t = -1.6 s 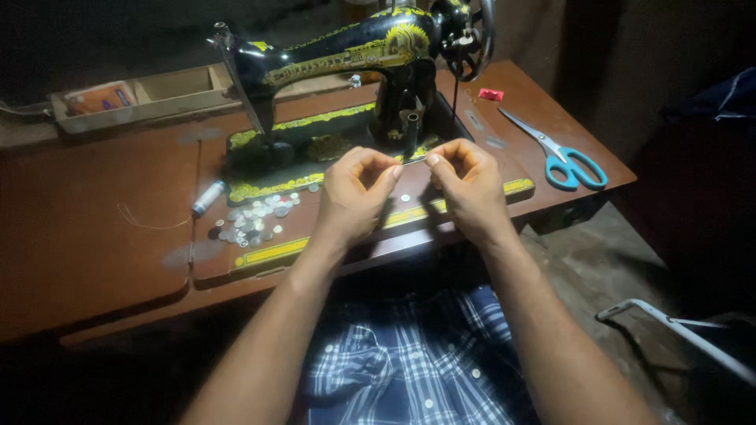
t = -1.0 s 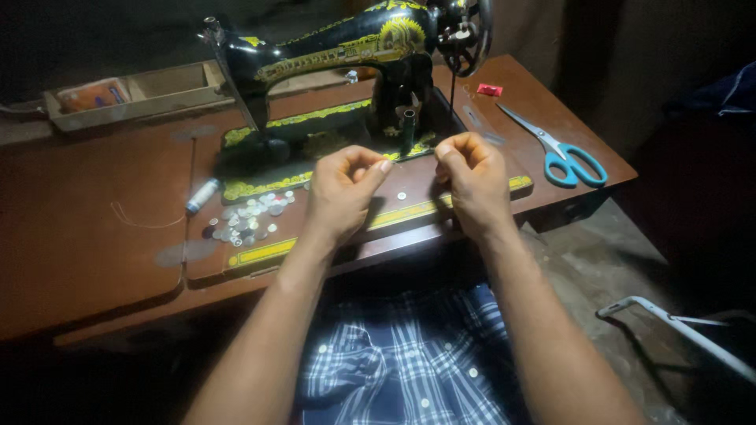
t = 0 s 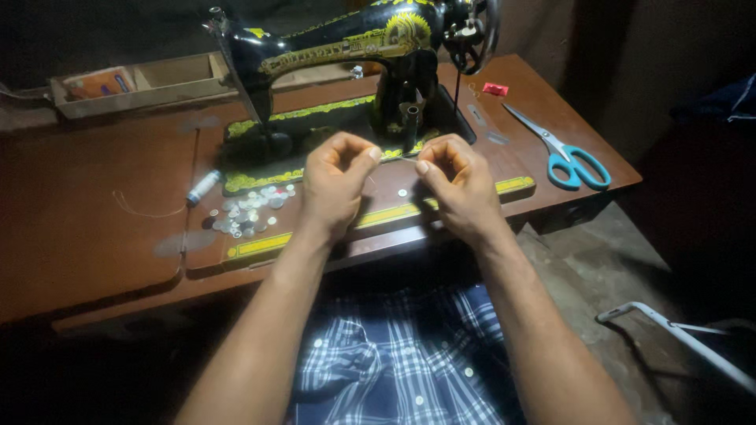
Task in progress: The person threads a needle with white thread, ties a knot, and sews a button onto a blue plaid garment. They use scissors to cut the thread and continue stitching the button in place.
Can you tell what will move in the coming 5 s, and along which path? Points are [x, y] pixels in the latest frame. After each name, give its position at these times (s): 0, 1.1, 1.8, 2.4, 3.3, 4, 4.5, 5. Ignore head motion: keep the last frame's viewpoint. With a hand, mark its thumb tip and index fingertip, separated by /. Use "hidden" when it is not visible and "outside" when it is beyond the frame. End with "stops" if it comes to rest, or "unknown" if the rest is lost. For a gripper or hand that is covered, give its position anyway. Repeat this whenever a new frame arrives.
blue-handled scissors: [563, 153] [563, 153] [563, 153] [548, 144] [559, 131] [414, 195] [407, 184] [403, 178]
needle with white thread: [399, 158] [412, 162] [410, 151] [401, 138] [397, 124] [398, 123] [396, 128] [397, 136]
left hand: [377, 152]/[375, 155] [409, 165]/[402, 164] [396, 145]/[391, 147] [389, 137]/[384, 139] [381, 131]/[384, 130] [391, 130]/[389, 121] [392, 131]/[390, 124] [395, 136]/[393, 132]
right hand: [419, 165]/[422, 167] [418, 166]/[424, 169] [425, 159]/[429, 161] [550, 160]/[558, 155] [565, 157]/[558, 163] [421, 215]/[411, 240] [413, 199]/[405, 227] [413, 189]/[409, 222]

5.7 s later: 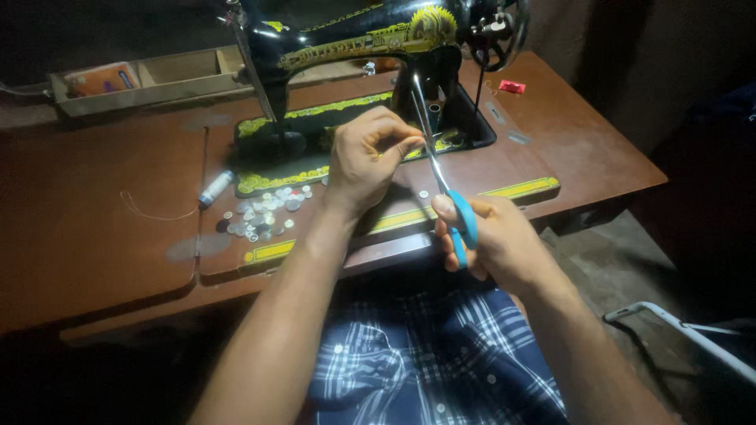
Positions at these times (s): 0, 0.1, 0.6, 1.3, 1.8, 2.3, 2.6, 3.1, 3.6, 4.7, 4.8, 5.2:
blue-handled scissors: [444, 191] [444, 191] [475, 199] [579, 152] [586, 164] stops
needle with white thread: [424, 141] [424, 140] [425, 132] [406, 122] [390, 113] [352, 77] [343, 105] [393, 151] [405, 161] [457, 250] [458, 249] [484, 281]
left hand: [423, 141]/[418, 134] [422, 140]/[418, 135] [423, 134]/[420, 130] [405, 110]/[404, 114] [407, 19]/[407, 26] outside outside [294, 58]/[296, 66] [294, 112]/[298, 124] [398, 268]/[393, 279] [398, 262]/[393, 273] [392, 211]/[389, 213]
right hand: [440, 198]/[445, 237] [440, 200]/[445, 238] [466, 215]/[460, 236] [574, 181]/[603, 170] [544, 155]/[549, 144] [352, 196]/[349, 149] [373, 213]/[359, 202] [494, 230]/[486, 227] [547, 202]/[541, 208] [506, 173]/[502, 178] [485, 179]/[486, 184] [438, 190]/[443, 186]

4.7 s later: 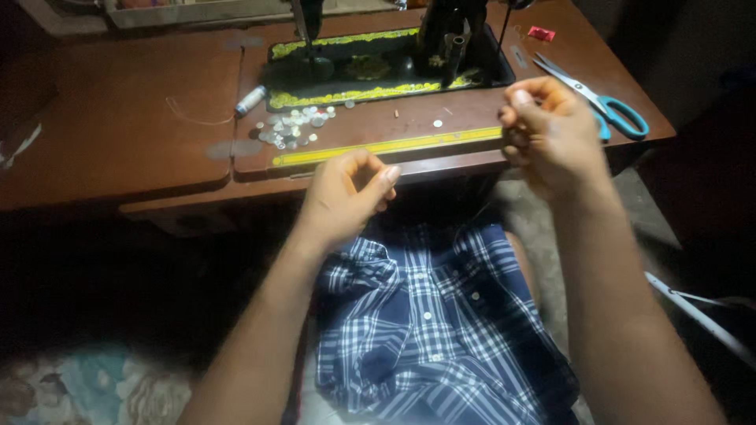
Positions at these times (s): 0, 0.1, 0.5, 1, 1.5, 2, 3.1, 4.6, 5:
needle with white thread: [455, 163] [456, 164] [477, 201] [477, 205] [442, 237] [439, 259] [411, 222] hidden hidden
small white button: [437, 123] [437, 123] [437, 123] [439, 122] [439, 163] [422, 201] [403, 237] hidden hidden
blue plaid shirt: [431, 328] [431, 328] [431, 328] [431, 328] [431, 328] [431, 328] [415, 339] [401, 328] [404, 323]
left hand: [397, 171]/[391, 183] [398, 165]/[392, 177] [398, 116]/[396, 118] [396, 125]/[394, 126] [432, 159]/[432, 164] [410, 202]/[414, 209] [360, 264]/[326, 248] [337, 242]/[343, 245] [338, 241]/[344, 250]
right hand: [515, 91]/[511, 97] [494, 99]/[494, 105] [447, 113]/[453, 111] [436, 119]/[441, 119] [454, 157]/[450, 166] [437, 195]/[434, 205] [410, 233]/[411, 234] [390, 258]/[392, 259] [392, 272]/[404, 276]

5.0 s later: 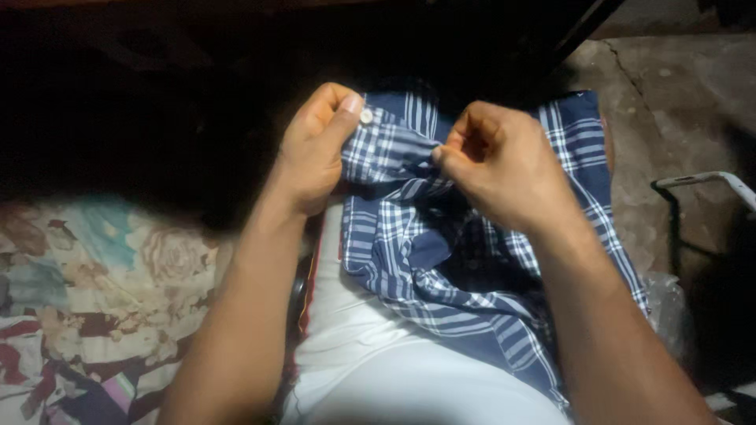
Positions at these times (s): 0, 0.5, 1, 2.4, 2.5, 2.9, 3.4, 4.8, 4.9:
needle with white thread: hidden hidden hidden hidden hidden [509, 11] hidden [431, 149] [431, 148]
blue plaid shirt: [461, 236] [457, 235] [487, 212] [449, 223] [446, 223] [450, 219] [455, 234] [465, 240] [466, 240]
left hand: [360, 95]/[368, 110] [396, 166]/[390, 150] [391, 141]/[396, 137] [403, 133]/[403, 132] [402, 135]/[404, 129] [401, 134]/[402, 124] [408, 153]/[426, 93] [422, 147]/[419, 147] [423, 145]/[421, 147]
right hand: [437, 150]/[453, 159] [462, 141]/[467, 142] [413, 228]/[380, 203] outside outside outside [452, 97]/[444, 90] [436, 145]/[442, 139] [436, 149]/[444, 141]

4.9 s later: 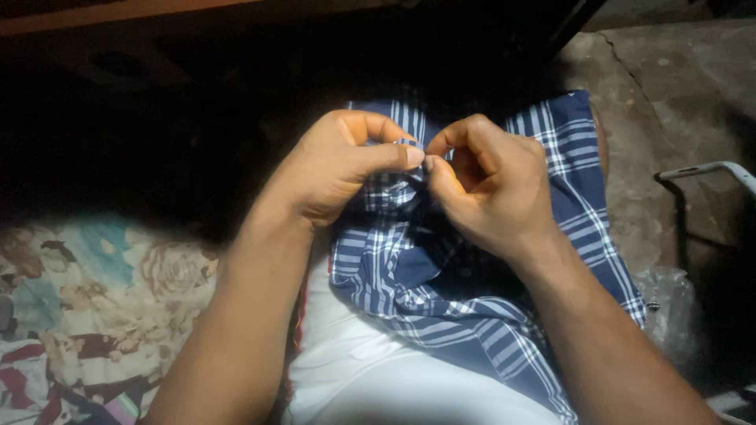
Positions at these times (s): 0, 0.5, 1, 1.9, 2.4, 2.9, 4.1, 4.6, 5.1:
left hand: [416, 156]/[414, 157] [412, 155]/[409, 153] [406, 168]/[397, 162] [401, 152]/[405, 142] stops

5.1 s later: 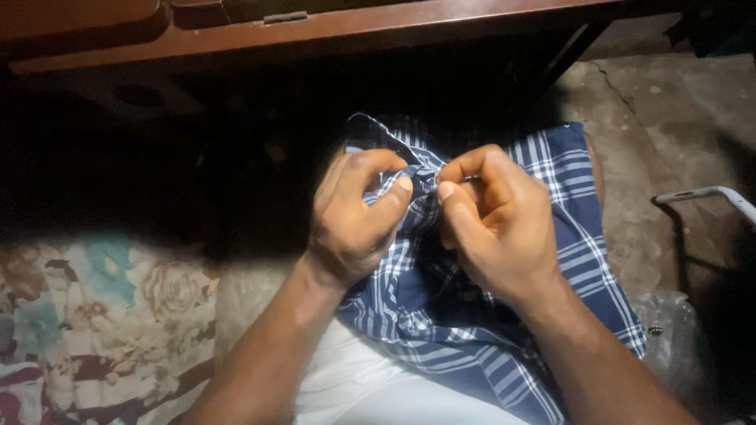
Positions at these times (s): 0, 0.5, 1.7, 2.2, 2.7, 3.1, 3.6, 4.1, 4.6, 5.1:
needle with white thread: [433, 179] [449, 170] [443, 184] [436, 184] [438, 181] [451, 174] [434, 180] [461, 179] [435, 192] [437, 199]
left hand: [408, 188]/[407, 181] [404, 183]/[406, 175] [415, 192]/[414, 182] [415, 191]/[411, 182] [415, 188]/[412, 177] [415, 187]/[414, 178] [418, 196]/[423, 188] [416, 199]/[420, 197] [423, 204]/[426, 197] [428, 214]/[428, 207]
right hand: [442, 186]/[444, 183] [459, 167]/[458, 160] [455, 190]/[455, 188] [451, 191]/[450, 187] [451, 186]/[453, 185] [463, 175]/[466, 171] [444, 190]/[442, 176] [472, 163]/[474, 159] [442, 197]/[445, 190] [440, 201]/[444, 202]

